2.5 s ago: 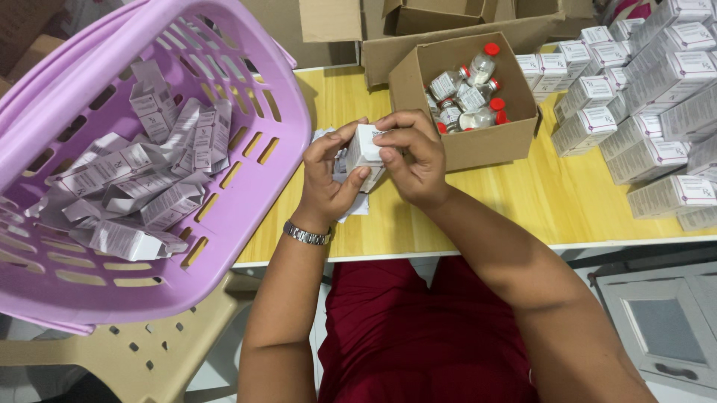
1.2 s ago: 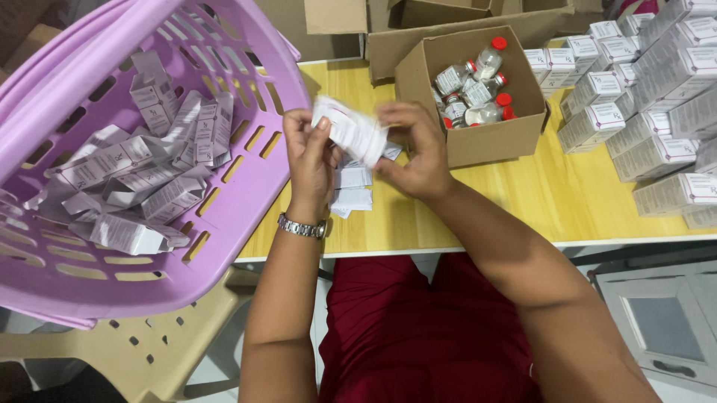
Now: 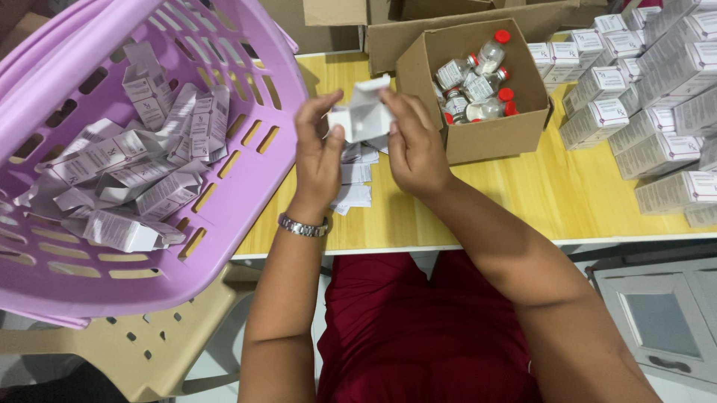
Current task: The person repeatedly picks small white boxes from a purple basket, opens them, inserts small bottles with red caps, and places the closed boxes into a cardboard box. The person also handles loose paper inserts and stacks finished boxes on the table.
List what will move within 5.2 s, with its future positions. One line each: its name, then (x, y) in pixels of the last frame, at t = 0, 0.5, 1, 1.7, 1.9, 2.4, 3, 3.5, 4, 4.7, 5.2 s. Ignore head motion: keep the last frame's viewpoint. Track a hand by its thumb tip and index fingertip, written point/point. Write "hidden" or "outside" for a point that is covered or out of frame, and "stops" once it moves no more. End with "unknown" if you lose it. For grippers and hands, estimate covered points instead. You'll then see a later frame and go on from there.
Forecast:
small white medicine box: (363, 114) (341, 116) (324, 107) (335, 116) (346, 122) (342, 123) (352, 130) (370, 131) (371, 132) (381, 149) (369, 137)
folded paper insert: hidden (358, 158) (353, 158) (364, 121) (374, 93) (349, 124) (358, 121) (375, 130) (376, 130) hidden hidden
glass vial with red cap: (453, 73) (453, 73) (453, 73) (453, 73) (453, 73) (453, 73) (453, 73) (452, 74) (415, 63) (387, 139) hidden
left hand: (339, 127)/(327, 94) (349, 154)/(325, 98) (327, 134)/(312, 90) (344, 142)/(329, 95) (358, 149)/(344, 102) (362, 144)/(340, 98) (372, 148)/(352, 107) (383, 156)/(367, 111) (383, 156)/(368, 111) (394, 164)/(382, 121) (384, 146)/(349, 114)
right hand: (397, 124)/(387, 88) (376, 137)/(375, 94) (360, 174)/(348, 156) (379, 122)/(378, 103) (373, 113)/(388, 59) (356, 118)/(341, 107) (361, 125)/(362, 104) (477, 60)/(478, 55) (438, 62)/(431, 44) (395, 136)/(379, 129) (366, 136)/(371, 125)

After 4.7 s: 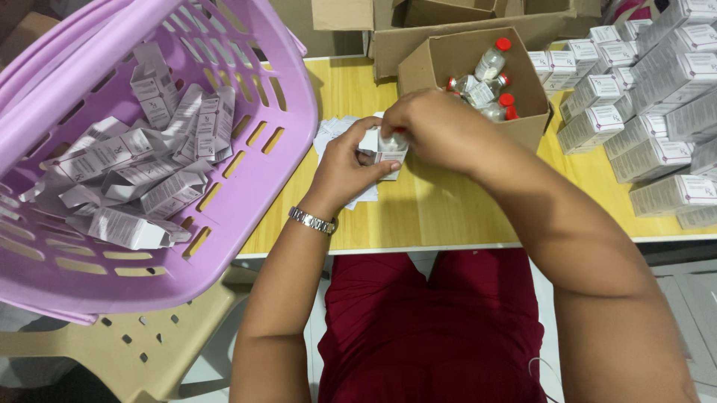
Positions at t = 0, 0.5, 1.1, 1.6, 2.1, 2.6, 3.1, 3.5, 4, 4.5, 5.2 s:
small white medicine box: (384, 151) (373, 140) (376, 132) (385, 146) (394, 150) (435, 172) (543, 182) (607, 144) hidden hidden hidden
closed white medicine box: (538, 66) (538, 66) (538, 66) (538, 66) (538, 66) (538, 66) (538, 66) (538, 66) (538, 66) (538, 66) (550, 52)
closed white medicine box: (560, 68) (560, 68) (560, 68) (560, 68) (560, 68) (560, 68) (560, 68) (560, 68) (560, 68) (560, 68) (572, 53)
left hand: (397, 166)/(386, 124) (387, 149)/(353, 117) (390, 155)/(366, 124) (393, 160)/(354, 123) (400, 165)/(375, 126) (432, 200)/(424, 160) (438, 212)/(439, 168) (433, 199)/(425, 182) (430, 194)/(420, 186) stops
right hand: (399, 138)/(383, 132) (371, 138)/(376, 128) (385, 128)/(385, 120) (392, 136)/(388, 130) (396, 154)/(394, 144) (428, 188)/(436, 171) (508, 185)/(542, 185) (574, 150)/(615, 143) (574, 118)/(617, 106) (594, 93)/(597, 80) (546, 65)/(534, 42)

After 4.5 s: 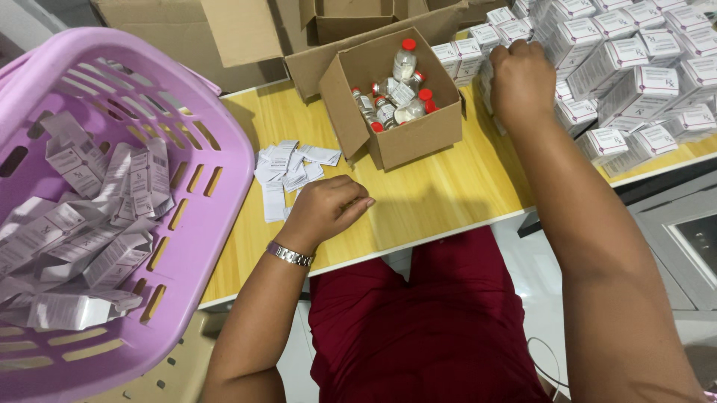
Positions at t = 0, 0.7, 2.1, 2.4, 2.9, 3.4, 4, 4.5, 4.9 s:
closed white medicine box: (446, 59) (452, 51) (490, 152) (522, 135) (530, 119) stops
closed white medicine box: (467, 58) (474, 47) (516, 148) (548, 146) (542, 167) (555, 144) (543, 143) stops
left hand: (370, 203)/(361, 200) (367, 202)/(359, 201) (367, 199)/(358, 198) (368, 199)/(360, 197) (370, 199)/(361, 198) (371, 199)/(363, 197) (368, 199)/(360, 197) (321, 165)/(316, 170) (289, 173)/(284, 150)
right hand: (503, 79)/(503, 67) (456, 61)/(441, 43) (496, 168)/(493, 131) (527, 148)/(532, 113) (522, 180)/(529, 142) (522, 146)/(518, 134) (470, 147)/(487, 118) (454, 136)/(454, 104) (428, 156)/(427, 129)

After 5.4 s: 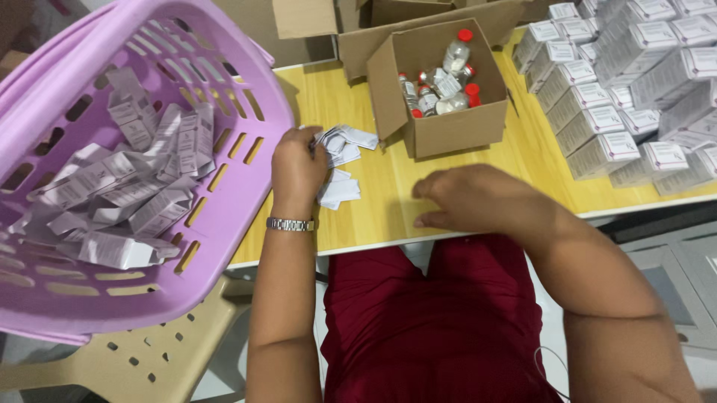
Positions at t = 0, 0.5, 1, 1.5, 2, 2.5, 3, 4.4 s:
small white medicine box: (196, 141) (196, 141) (196, 141) (221, 119) (361, 107) (373, 123) (356, 123) (325, 117)
folded paper insert: (323, 138) (315, 131) (313, 156) (331, 143) (396, 106) (399, 127) (393, 125) (406, 122)
left hand: (319, 144)/(319, 129) (299, 131)/(277, 110) (223, 113)/(196, 92) (232, 137)/(184, 102) (363, 137)/(341, 103) (387, 129)/(356, 110) (378, 130)/(343, 113) (294, 94)/(301, 89)
right hand: (425, 224)/(420, 197) (319, 138)/(309, 92) (316, 163)/(328, 158) (325, 149)/(318, 124) (369, 99)/(376, 72) (381, 126)/(389, 114) (362, 147)/(365, 120) (401, 127)/(409, 105)

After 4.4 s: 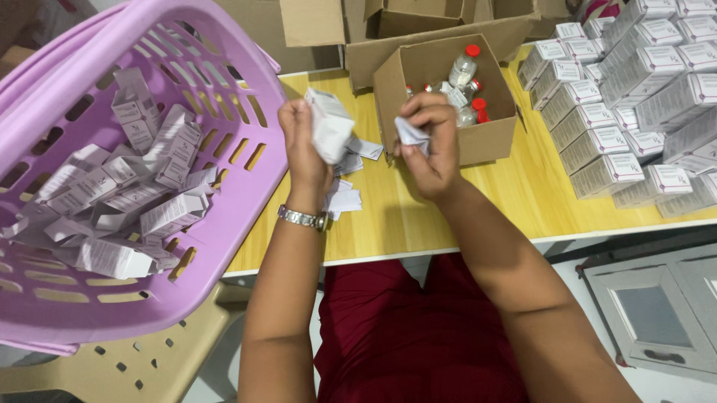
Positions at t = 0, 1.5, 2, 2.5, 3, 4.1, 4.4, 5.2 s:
small white medicine box: (329, 125) (344, 117) (353, 113) (342, 133) (337, 122) (347, 136) (338, 136) (357, 147)
folded paper insert: (411, 134) (361, 171) (362, 161) (364, 175) (361, 169) (387, 157) (377, 161) (366, 145)
left hand: (299, 102)/(306, 97) (332, 115)/(349, 112) (340, 114)/(344, 104) (359, 133)/(352, 111) (310, 109)/(313, 104) (337, 133)/(345, 102) (332, 141)/(331, 100) (360, 154)/(360, 113)
right hand: (406, 140)/(416, 118) (367, 169)/(366, 155) (369, 164)/(372, 153) (362, 175)/(370, 169) (357, 167)/(371, 159) (380, 154)/(382, 152) (369, 184)/(376, 190) (373, 144)/(374, 124)

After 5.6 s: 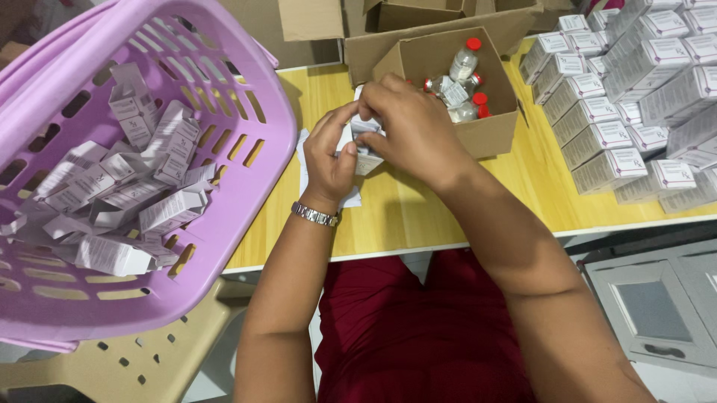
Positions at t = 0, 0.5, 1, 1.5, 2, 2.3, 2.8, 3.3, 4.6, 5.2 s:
small white medicine box: (364, 143) (386, 153) (371, 160) (368, 167) (370, 167) (361, 157) (356, 142) (384, 130) (388, 138) (673, 101)
folded paper insert: (365, 128) (382, 153) hidden hidden hidden hidden hidden hidden hidden hidden
glass vial with red cap: (465, 59) (463, 69) (466, 69) (386, 134) (388, 141) (370, 141) (354, 129) hidden hidden hidden
left hand: (357, 139)/(358, 103) (371, 153)/(383, 121) (359, 145)/(377, 128) (359, 141)/(383, 123) (362, 144)/(383, 128) (347, 129)/(351, 99) (337, 132)/(340, 114) (395, 153)/(375, 117) (399, 160)/(390, 136) (424, 174)/(403, 128)
right hand: (363, 136)/(370, 114) (470, 58)/(462, 42) (491, 59)/(482, 47) (407, 128)/(392, 112) (409, 143)/(392, 124) (378, 156)/(378, 133) (367, 143)/(357, 121) (395, 115)/(405, 65) (388, 157)/(401, 145) (666, 115)/(698, 113)

